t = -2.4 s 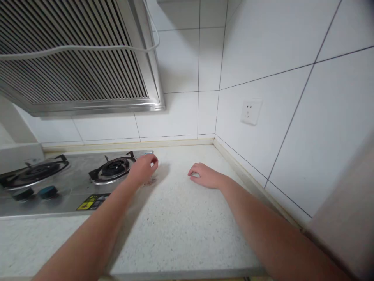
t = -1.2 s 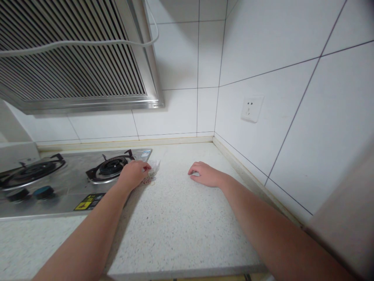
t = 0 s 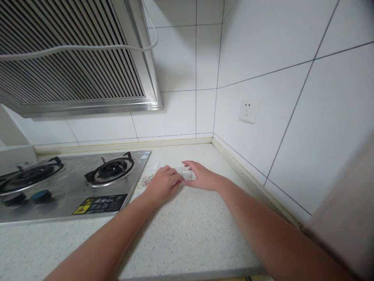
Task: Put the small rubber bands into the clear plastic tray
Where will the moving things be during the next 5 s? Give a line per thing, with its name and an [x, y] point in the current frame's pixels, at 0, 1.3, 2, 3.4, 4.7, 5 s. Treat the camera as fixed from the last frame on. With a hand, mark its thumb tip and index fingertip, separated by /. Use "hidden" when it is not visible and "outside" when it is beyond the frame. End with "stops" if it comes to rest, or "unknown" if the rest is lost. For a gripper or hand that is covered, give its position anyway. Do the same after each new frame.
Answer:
clear plastic compartment tray: [185, 174] [186, 174] [186, 174] [183, 178] [186, 188] [186, 188]
left hand: [181, 183]/[183, 182] [181, 184]/[183, 183] [181, 183]/[184, 181] [177, 189]/[178, 168] [180, 204]/[183, 178] [181, 206]/[183, 179]
right hand: [184, 185]/[182, 162] [185, 186]/[184, 165] [185, 185]/[184, 165] [187, 186]/[184, 168] [196, 203]/[183, 176] [197, 205]/[184, 177]

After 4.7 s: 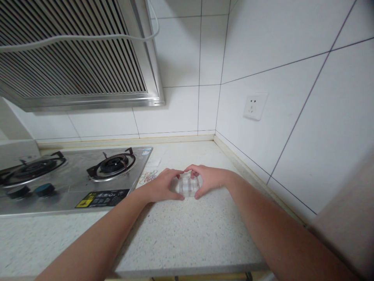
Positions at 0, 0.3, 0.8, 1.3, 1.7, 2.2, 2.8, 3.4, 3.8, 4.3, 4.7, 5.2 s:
left hand: [182, 200]/[185, 174] [183, 202]/[185, 175] [182, 203]/[185, 176] [182, 204]/[185, 177] [183, 204]/[185, 177] [182, 204]/[185, 178] [185, 203]/[186, 178] [186, 204]/[187, 183] stops
right hand: [198, 199]/[185, 172] [199, 201]/[186, 174] [199, 202]/[186, 174] [200, 203]/[186, 175] [200, 203]/[186, 175] [201, 204]/[185, 175] [192, 183]/[188, 179] [190, 189]/[186, 188] [188, 189]/[187, 190] [191, 188]/[185, 188] stops

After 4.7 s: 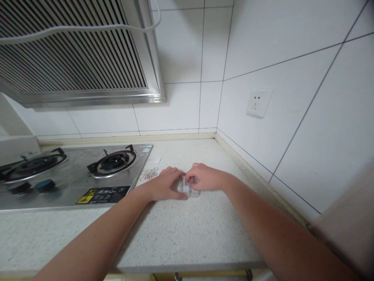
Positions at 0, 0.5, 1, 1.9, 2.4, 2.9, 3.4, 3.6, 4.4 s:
left hand: [186, 201]/[187, 181] [186, 201]/[187, 181] [186, 202]/[188, 181] [185, 204]/[187, 178] [181, 201]/[184, 173] [164, 167]/[166, 162] [152, 168]/[154, 168] stops
right hand: [192, 186]/[186, 185] [192, 186]/[186, 186] [193, 186]/[186, 185] [192, 177]/[186, 177] [191, 176]/[186, 175] stops

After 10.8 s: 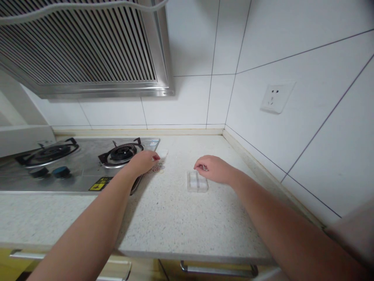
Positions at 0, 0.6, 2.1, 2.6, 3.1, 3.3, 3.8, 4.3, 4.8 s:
small rubber band: hidden hidden [187, 163] [189, 164] [190, 165] [191, 165] [194, 164] [198, 166] [199, 169]
left hand: [157, 161]/[158, 160] [159, 165]/[160, 164] [185, 164]/[185, 165] [187, 165]/[187, 166] [189, 166]/[189, 168] [189, 167]/[189, 168] [188, 168]/[189, 170] [184, 170]/[185, 172] [183, 172]/[184, 173]

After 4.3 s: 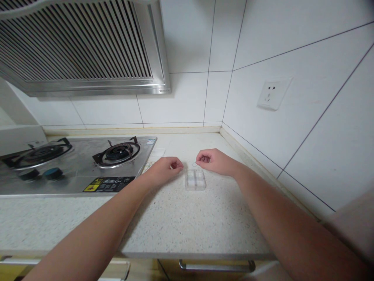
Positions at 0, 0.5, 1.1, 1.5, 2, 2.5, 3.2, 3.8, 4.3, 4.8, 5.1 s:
right hand: [198, 164]/[198, 165] [199, 167]/[198, 168] [196, 165]/[195, 166] [195, 165]/[195, 166] [195, 166]/[195, 167] [196, 167]/[196, 168] [199, 170]/[199, 171] [200, 171]/[198, 173] [201, 172]/[199, 173] [202, 175]/[200, 175] [202, 175]/[200, 176]

